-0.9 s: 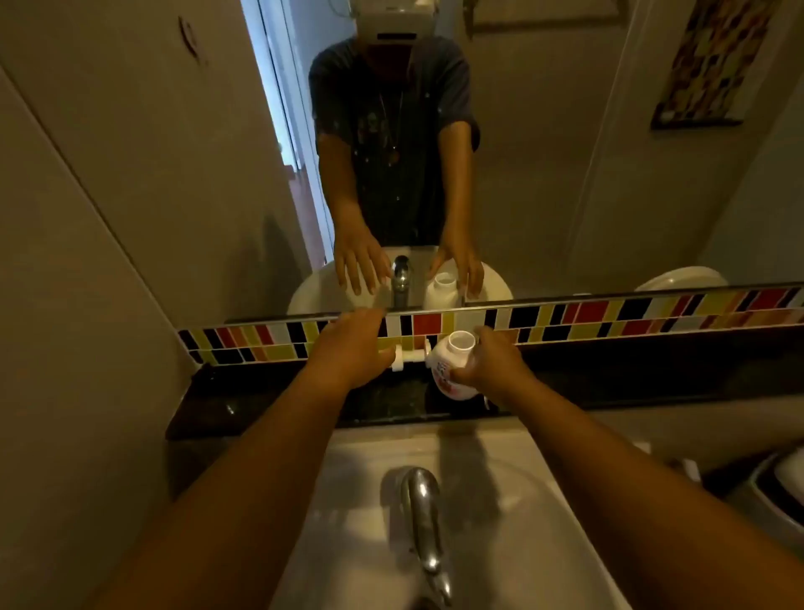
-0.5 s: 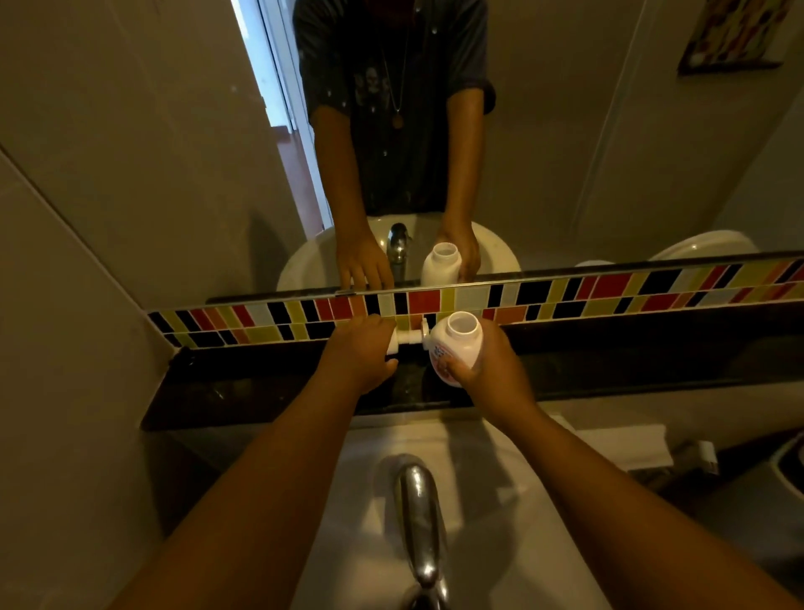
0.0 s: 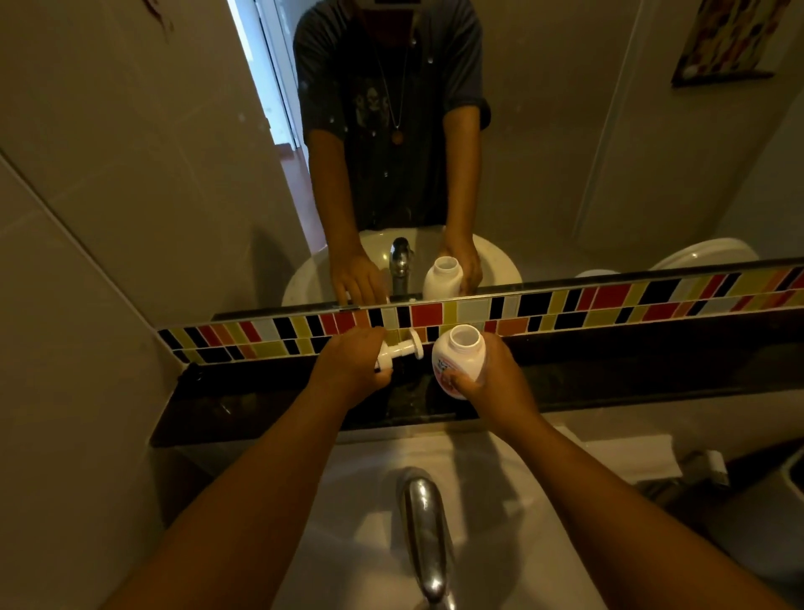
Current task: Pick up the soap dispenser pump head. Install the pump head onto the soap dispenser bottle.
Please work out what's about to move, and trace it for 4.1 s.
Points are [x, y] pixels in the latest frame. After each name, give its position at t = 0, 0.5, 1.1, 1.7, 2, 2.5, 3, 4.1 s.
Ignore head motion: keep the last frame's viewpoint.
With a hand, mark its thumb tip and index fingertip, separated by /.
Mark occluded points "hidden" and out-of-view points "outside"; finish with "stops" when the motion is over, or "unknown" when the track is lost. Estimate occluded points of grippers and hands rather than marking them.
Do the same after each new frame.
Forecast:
white soap pump head: [392, 352] [404, 219] [454, 295] [465, 325] [466, 326] [470, 326] [458, 332] [456, 334]
left hand: [392, 374]/[387, 345] [417, 267]/[403, 251] [461, 310]/[452, 283] [464, 345]/[469, 312] [457, 346]/[464, 315] [465, 373]/[462, 330] [452, 382]/[444, 342] [455, 380]/[445, 345]
right hand: [442, 374]/[467, 337] [440, 374]/[465, 339] [439, 368]/[464, 338] [441, 369]/[470, 334] [444, 369]/[469, 335] [464, 378]/[462, 323] [454, 359]/[454, 325] [454, 370]/[457, 329]

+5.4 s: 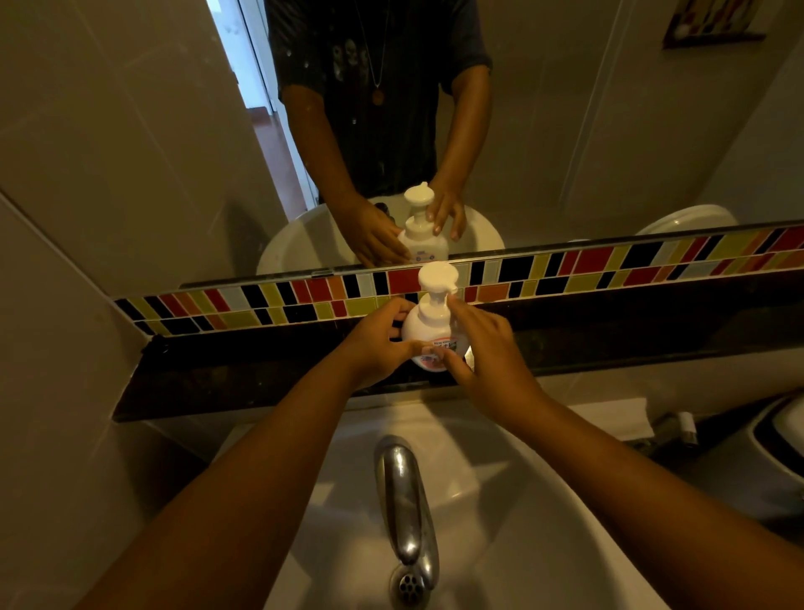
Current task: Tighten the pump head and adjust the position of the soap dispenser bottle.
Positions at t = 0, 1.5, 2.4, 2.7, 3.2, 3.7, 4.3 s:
white soap pump head: [436, 298] [427, 296] [424, 293] [425, 293] [421, 294] [408, 296] [376, 276]
white soap bottle with pink label: [432, 338] [421, 337] [422, 335] [423, 335] [421, 336] [410, 338] [379, 316]
left hand: [436, 345]/[425, 312] [426, 344]/[419, 304] [413, 296]/[408, 243] [421, 290]/[427, 262] [419, 307]/[404, 254] [419, 318]/[407, 281] [370, 323]/[362, 288]
right hand: [434, 347]/[453, 297] [416, 317]/[427, 291] [418, 335]/[425, 292] [417, 335]/[425, 294] [415, 338]/[424, 296] [406, 341]/[414, 298] [374, 318]/[385, 275]

